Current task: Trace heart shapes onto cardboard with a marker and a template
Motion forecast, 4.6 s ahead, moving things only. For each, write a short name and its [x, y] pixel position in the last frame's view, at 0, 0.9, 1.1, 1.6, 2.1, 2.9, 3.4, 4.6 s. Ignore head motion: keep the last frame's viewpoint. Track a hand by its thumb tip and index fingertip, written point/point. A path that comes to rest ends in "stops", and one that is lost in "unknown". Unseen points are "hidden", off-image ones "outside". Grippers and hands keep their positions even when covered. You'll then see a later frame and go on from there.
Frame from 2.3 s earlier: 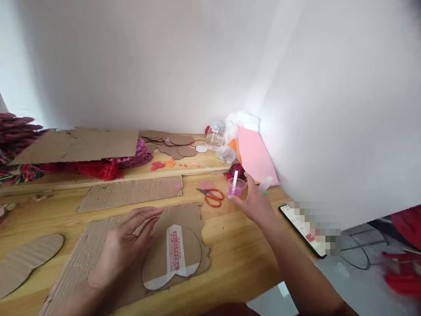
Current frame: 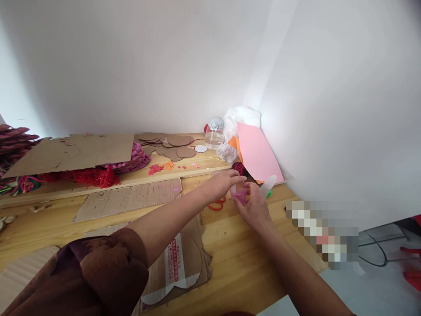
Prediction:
small pink plastic cup with white stick: [239, 194] [241, 194] [242, 193] [241, 193] [238, 187] stops
clear plastic water bottle: [214, 136] [214, 136] [214, 136] [214, 136] [214, 136] [214, 136] [213, 138] [173, 202]
gray flip-top bottle lid with straw: [216, 124] [216, 124] [216, 124] [216, 124] [216, 124] [216, 124] [214, 123] [163, 159]
left hand: [231, 184]/[246, 180] [228, 194]/[242, 179] [235, 200]/[241, 175] [224, 201]/[227, 174] [172, 237]/[172, 206] [147, 231]/[158, 212] [154, 234]/[148, 250] [173, 222]/[134, 150]
right hand: [235, 196]/[242, 186] [238, 202]/[247, 181] [240, 201]/[246, 181] [238, 203]/[247, 180] [234, 193]/[240, 174] [221, 166]/[220, 170] [205, 127]/[219, 113] [152, 184]/[149, 140]

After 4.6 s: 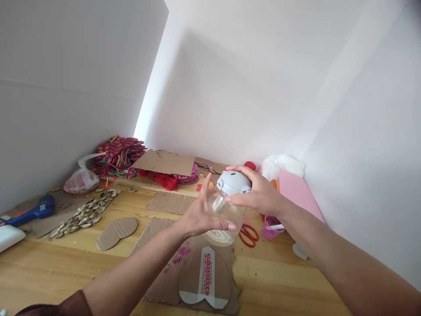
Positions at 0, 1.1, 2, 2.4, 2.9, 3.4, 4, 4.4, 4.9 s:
clear plastic water bottle: [226, 217] [243, 260] [236, 203] [240, 201] [245, 204] [244, 227] outside outside [257, 315]
gray flip-top bottle lid with straw: [234, 183] [249, 220] [246, 193] [252, 196] [257, 200] [265, 209] [279, 269] [276, 302] [285, 294]
left hand: [236, 228]/[212, 172] [264, 266]/[246, 220] [249, 216]/[243, 185] [246, 215]/[247, 186] [254, 218]/[252, 189] [267, 238]/[260, 199] outside/[268, 265] outside/[260, 275] outside/[257, 250]
right hand: [228, 197]/[227, 170] [263, 244]/[258, 205] [281, 236]/[279, 242] [280, 235]/[288, 247] [274, 239]/[284, 232] [292, 231]/[281, 234] [346, 299]/[280, 248] outside/[276, 281] outside/[268, 258]

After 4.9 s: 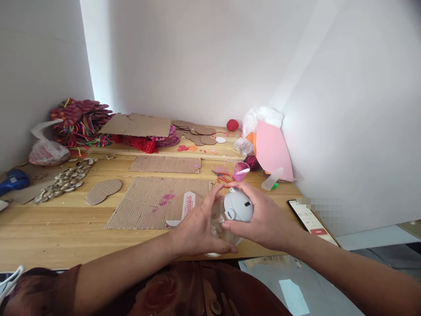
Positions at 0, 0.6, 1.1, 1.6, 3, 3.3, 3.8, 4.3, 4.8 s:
clear plastic water bottle: [222, 224] [206, 214] [198, 224] [210, 226] [226, 216] [228, 203] [232, 189] [227, 189] [225, 183]
gray flip-top bottle lid with straw: [239, 206] [239, 203] [226, 208] [238, 203] [243, 198] [247, 185] [246, 172] [243, 169] [241, 167]
left hand: [234, 254]/[222, 184] [189, 198]/[194, 189] [182, 198]/[210, 205] [194, 205]/[206, 201] [241, 240]/[227, 186] [241, 224]/[235, 173] [242, 207]/[228, 164] [239, 205]/[233, 163] [234, 199]/[224, 162]
right hand: [226, 222]/[229, 187] [222, 213]/[228, 184] [246, 189]/[225, 160] [224, 220]/[229, 183] [248, 230]/[233, 164] [244, 205]/[227, 169] [245, 198]/[243, 141] [262, 179]/[232, 148] [235, 182]/[224, 141]

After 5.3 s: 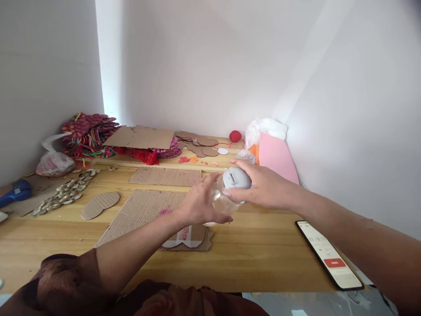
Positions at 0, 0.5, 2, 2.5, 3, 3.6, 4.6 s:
clear plastic water bottle: [223, 201] [220, 187] [233, 170] stops
gray flip-top bottle lid with straw: [236, 182] [277, 172] [281, 201] stops
left hand: [231, 218]/[224, 175] [225, 209]/[220, 167] [232, 187]/[234, 158] stops
right hand: [229, 193]/[230, 158] [266, 188]/[262, 151] [285, 198]/[284, 190] [285, 199]/[281, 191] stops

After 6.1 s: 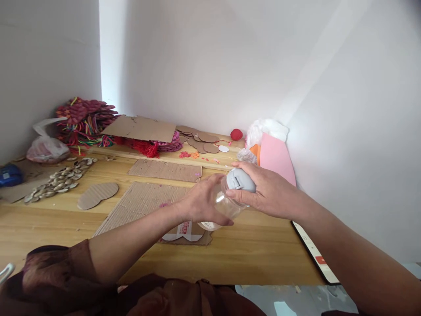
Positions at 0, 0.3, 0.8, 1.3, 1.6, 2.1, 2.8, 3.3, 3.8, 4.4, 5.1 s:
clear plastic water bottle: [222, 205] [215, 207] [211, 205] [209, 199] [205, 199] [206, 195] [209, 194] [213, 191] [213, 190] stops
gray flip-top bottle lid with straw: [241, 183] [238, 186] [234, 181] [227, 175] [223, 176] [226, 174] [226, 173] [227, 168] [228, 170] [229, 170] [225, 167]
left hand: [234, 224]/[228, 178] [232, 226]/[225, 180] [229, 221]/[221, 182] [224, 214]/[214, 174] [221, 214]/[214, 173] [222, 211]/[214, 171] [226, 209]/[216, 170] [228, 206]/[215, 167] [227, 206]/[216, 167] [230, 205]/[218, 166] [227, 201]/[215, 167]
right hand: [231, 198]/[228, 170] [244, 207]/[225, 168] [225, 191]/[224, 167] [224, 187]/[225, 154] [225, 194]/[218, 152] [220, 179]/[215, 157] [221, 189]/[215, 157] [213, 171]/[225, 163] [229, 184]/[217, 154] [224, 182]/[222, 148] [224, 176]/[219, 152]

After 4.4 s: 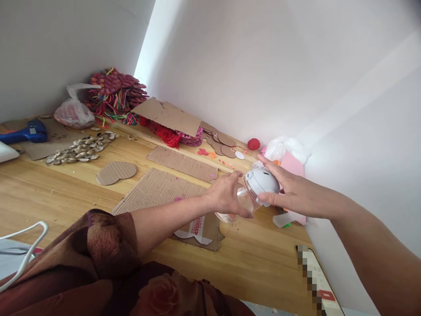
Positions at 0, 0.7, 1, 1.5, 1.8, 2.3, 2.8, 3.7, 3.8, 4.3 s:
gray flip-top bottle lid with straw: [262, 184] [259, 180] [264, 180] [263, 181] [267, 182] [267, 182] [263, 181] [260, 180] [260, 179] [258, 176]
left hand: [254, 219]/[243, 175] [253, 215]/[241, 175] [256, 217]/[244, 174] [254, 216]/[243, 173] [254, 217]/[244, 173] [256, 219]/[244, 174] [255, 216]/[243, 173] [255, 214]/[241, 171] [255, 213]/[242, 171] [255, 210]/[240, 170]
right hand: [258, 196]/[256, 160] [260, 190]/[253, 163] [258, 187]/[256, 166] [265, 192]/[257, 162] [264, 178]/[262, 160] [265, 196]/[255, 163] [257, 191]/[254, 157] [261, 193]/[254, 158] stops

